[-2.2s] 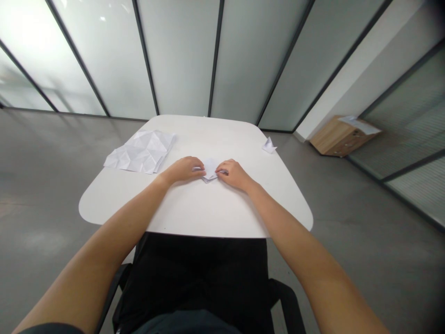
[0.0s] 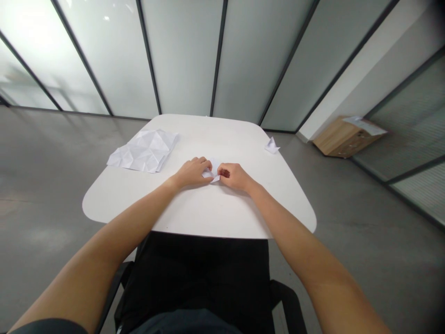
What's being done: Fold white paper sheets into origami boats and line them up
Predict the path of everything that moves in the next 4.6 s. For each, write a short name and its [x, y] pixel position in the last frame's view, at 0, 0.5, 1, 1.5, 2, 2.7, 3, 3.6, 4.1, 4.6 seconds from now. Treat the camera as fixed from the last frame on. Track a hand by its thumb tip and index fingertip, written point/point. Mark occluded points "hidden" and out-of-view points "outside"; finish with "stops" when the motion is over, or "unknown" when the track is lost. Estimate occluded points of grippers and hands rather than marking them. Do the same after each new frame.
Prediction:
left hand: [212, 178]/[210, 171] [213, 175]/[209, 169] [207, 166]/[212, 165] [206, 175]/[212, 167] [203, 178]/[207, 177] [206, 170]/[206, 173] [207, 167]/[211, 165] [212, 162]/[215, 159] [207, 171]/[206, 170] [207, 172]/[208, 169]
right hand: [221, 178]/[219, 177] [221, 179]/[220, 178] [213, 176]/[213, 170] [218, 173]/[215, 172] [224, 171]/[220, 171] [214, 176]/[212, 175] [217, 165]/[216, 168] [222, 158]/[221, 155] [218, 168]/[215, 163] [212, 175]/[215, 168]

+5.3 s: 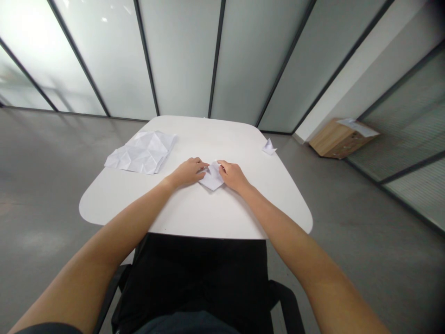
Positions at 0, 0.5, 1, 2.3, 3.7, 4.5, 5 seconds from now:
folded white paper: [212, 177] [213, 177] [212, 179] [211, 182] [207, 169] stops
left hand: [204, 173]/[209, 167] [203, 172]/[213, 168] [205, 173]/[216, 171] [207, 173]/[211, 174] [192, 166]/[199, 159] [193, 171]/[197, 173] [204, 180]/[204, 177]
right hand: [220, 167]/[215, 162] [220, 166]/[214, 162] [218, 166]/[213, 163] [216, 173]/[209, 171] [222, 171]/[219, 165] [225, 172]/[219, 173] [210, 177]/[209, 176]

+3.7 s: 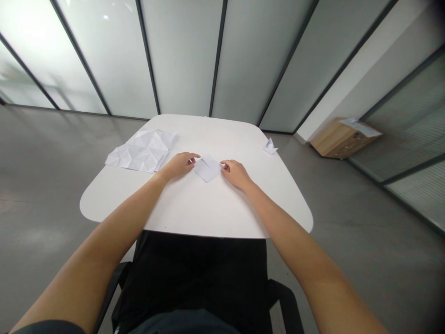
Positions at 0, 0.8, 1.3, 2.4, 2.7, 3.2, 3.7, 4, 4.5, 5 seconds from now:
left hand: [192, 165]/[199, 158] [193, 170]/[197, 172] [204, 179]/[204, 176] [202, 170]/[207, 168] [204, 164]/[206, 161] [204, 158]/[202, 153] [197, 168]/[203, 164] [193, 168]/[200, 166] [195, 170]/[205, 164] [195, 175]/[203, 173]
right hand: [223, 170]/[220, 164] [225, 171]/[219, 172] [211, 176]/[209, 175] [218, 174]/[211, 171] [219, 166]/[216, 166] [219, 162]/[218, 162] [221, 169]/[216, 167] [225, 171]/[218, 169] [220, 171]/[215, 169] [220, 174]/[213, 174]

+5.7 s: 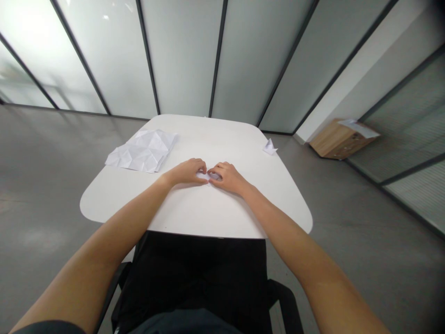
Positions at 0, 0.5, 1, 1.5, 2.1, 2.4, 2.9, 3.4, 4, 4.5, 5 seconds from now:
folded white paper: [208, 176] [209, 171] [210, 162] [214, 157] [213, 163] [212, 164] [213, 163] [214, 164] [210, 164] [209, 168] [209, 170]
left hand: [207, 182]/[205, 174] [198, 174]/[202, 165] [203, 169]/[208, 157] [213, 168]/[214, 158] [213, 167]/[213, 156] [207, 163]/[211, 158] [210, 165]/[212, 160] [211, 163]/[213, 157] [208, 156]/[210, 161] [202, 167]/[206, 162] [203, 168]/[205, 168]
right hand: [210, 180]/[207, 174] [211, 175]/[213, 159] [213, 164]/[216, 151] [210, 160]/[211, 156] [213, 162]/[210, 161] [219, 161]/[213, 162] [216, 163]/[213, 159] [219, 164]/[216, 160] [218, 163]/[212, 160] [217, 166]/[210, 163] [214, 168]/[209, 164]

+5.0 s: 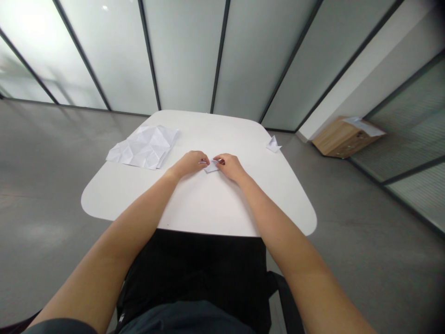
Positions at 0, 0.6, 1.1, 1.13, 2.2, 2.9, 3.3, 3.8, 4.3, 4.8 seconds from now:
left hand: [205, 165]/[208, 165] [207, 176]/[208, 167] [204, 172]/[206, 168] [203, 171]/[205, 168] [202, 165]/[202, 166] [205, 174]/[204, 166] [201, 170]/[201, 166] [203, 163]/[202, 164] [202, 164]/[207, 155] [204, 163]/[207, 163]
right hand: [217, 164]/[212, 160] [212, 176]/[211, 166] [216, 173]/[212, 167] [217, 173]/[213, 167] [221, 166]/[219, 168] [211, 178]/[212, 166] [216, 174]/[216, 167] [218, 166]/[216, 167] [220, 165]/[213, 154] [217, 165]/[213, 165]

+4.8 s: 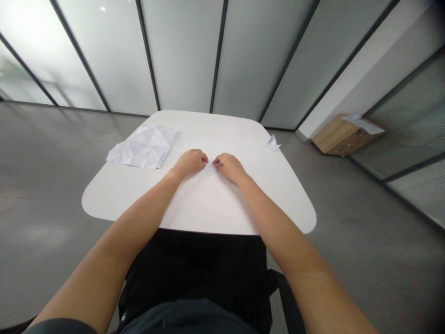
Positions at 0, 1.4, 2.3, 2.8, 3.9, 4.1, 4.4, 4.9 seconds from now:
folded white paper: [210, 167] [210, 165] [210, 164] [213, 153] [211, 164] stops
left hand: [204, 163]/[206, 163] [203, 160]/[208, 159] [206, 163]/[206, 159] [205, 154]/[207, 153] [209, 170]/[208, 166] [210, 168]/[207, 164] [204, 167]/[205, 165] [204, 166]/[202, 167]
right hand: [217, 164]/[213, 164] [216, 161]/[211, 162] [217, 164]/[215, 160] [220, 155]/[217, 153] [218, 170]/[213, 167] [217, 168]/[213, 166] stops

